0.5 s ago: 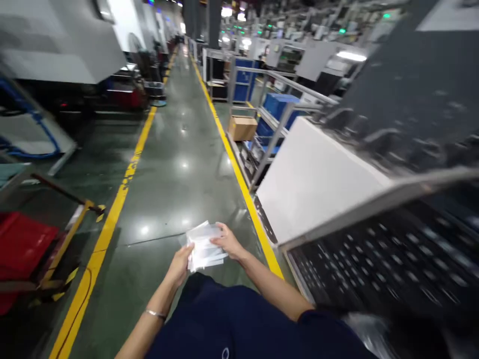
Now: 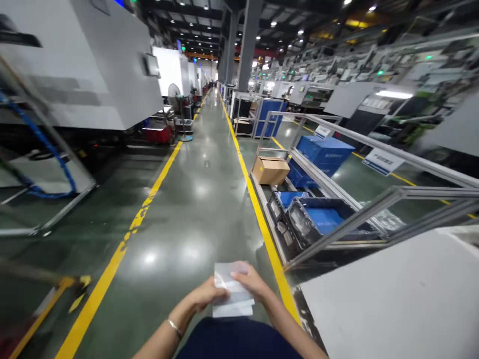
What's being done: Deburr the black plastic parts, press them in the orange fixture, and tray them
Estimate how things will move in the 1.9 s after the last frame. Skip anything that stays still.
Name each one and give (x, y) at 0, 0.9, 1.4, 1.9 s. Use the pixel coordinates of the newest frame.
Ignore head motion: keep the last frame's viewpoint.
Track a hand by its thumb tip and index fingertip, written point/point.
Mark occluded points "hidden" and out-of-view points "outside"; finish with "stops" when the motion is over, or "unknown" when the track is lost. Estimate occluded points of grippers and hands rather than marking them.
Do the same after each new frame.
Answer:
stack of clear plastic bags: (232, 289) (233, 147) (232, 130) (230, 120)
left hand: (229, 291)/(233, 282) (232, 139)/(232, 148) (230, 129)/(229, 133) (230, 118)/(230, 123)

